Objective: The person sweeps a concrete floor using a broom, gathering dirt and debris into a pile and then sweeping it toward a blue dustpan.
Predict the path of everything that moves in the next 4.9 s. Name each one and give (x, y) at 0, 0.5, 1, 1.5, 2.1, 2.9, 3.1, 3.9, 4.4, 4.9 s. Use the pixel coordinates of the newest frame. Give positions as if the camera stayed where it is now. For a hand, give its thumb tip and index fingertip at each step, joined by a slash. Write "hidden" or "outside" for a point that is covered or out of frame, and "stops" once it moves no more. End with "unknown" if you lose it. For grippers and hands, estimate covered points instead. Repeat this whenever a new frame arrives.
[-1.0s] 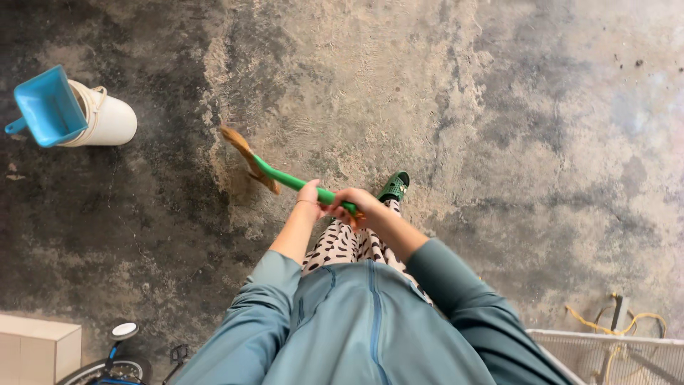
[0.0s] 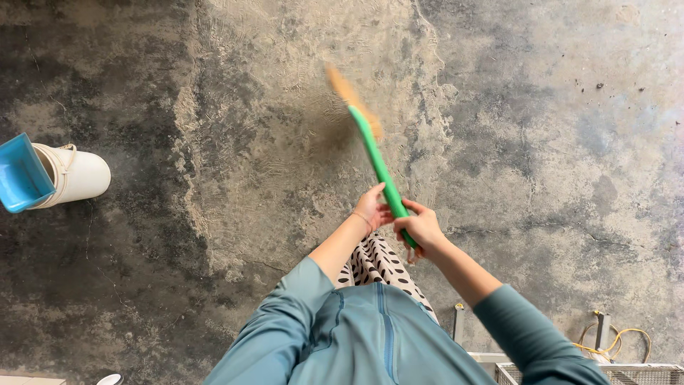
green-handled straw broom: (373, 152) (299, 181) (446, 99) (326, 116) (353, 49) (304, 16) (263, 32) outside (282, 7) outside
left hand: (381, 185)/(391, 193) (337, 179)/(342, 187) (415, 161)/(414, 162) (358, 135)/(358, 146) (390, 77)/(394, 83) (341, 53)/(347, 65) (302, 56)/(306, 65) (374, 2)/(374, 13) (322, 31)/(328, 46) (370, 15)/(369, 29)
right hand: (399, 227)/(400, 202) (354, 193)/(351, 196) (457, 154)/(459, 142) (399, 162)/(388, 145) (397, 66)/(397, 67) (358, 36)/(349, 32) (318, 32)/(317, 38) outside (339, 4)/(338, 9) outside/(416, 5)

